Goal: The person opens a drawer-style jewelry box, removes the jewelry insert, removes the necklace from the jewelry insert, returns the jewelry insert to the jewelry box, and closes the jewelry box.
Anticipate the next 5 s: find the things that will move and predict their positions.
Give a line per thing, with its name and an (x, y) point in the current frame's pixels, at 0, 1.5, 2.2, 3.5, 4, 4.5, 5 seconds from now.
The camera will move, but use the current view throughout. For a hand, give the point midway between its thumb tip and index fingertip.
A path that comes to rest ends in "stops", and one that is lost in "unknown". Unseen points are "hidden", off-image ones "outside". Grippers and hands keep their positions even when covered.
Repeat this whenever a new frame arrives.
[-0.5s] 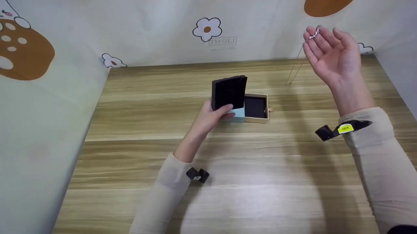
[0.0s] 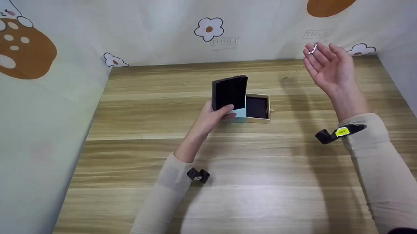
thin silver necklace: (303, 62) (301, 85) (300, 89) stops
black square jewelry insert: (229, 93) (231, 95) (231, 95) (233, 95) (234, 96) (236, 95) (241, 98)
left hand: (230, 103) (232, 104) (231, 105) (233, 104) (234, 105) (236, 105) (239, 107)
right hand: (319, 46) (316, 81) (312, 90) (313, 96) (292, 91) (270, 91) (253, 95)

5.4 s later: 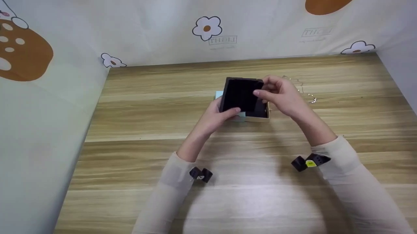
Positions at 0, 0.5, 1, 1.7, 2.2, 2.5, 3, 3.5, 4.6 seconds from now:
black square jewelry insert: (242, 95) (255, 85) (265, 92) (263, 102) (258, 103) (258, 104) (256, 105) (252, 105) (252, 106)
tan jewelry box drawer: (258, 113) (258, 113) (258, 113) (258, 113) (258, 113) (258, 113) (258, 113) (258, 113) (251, 108)
left hand: (237, 105) (232, 104) (232, 108) (229, 115) (229, 114) (228, 115) (228, 115) (229, 115) (219, 110)
right hand: (253, 93) (267, 86) (275, 91) (269, 95) (265, 97) (264, 100) (259, 104) (246, 105) (261, 104)

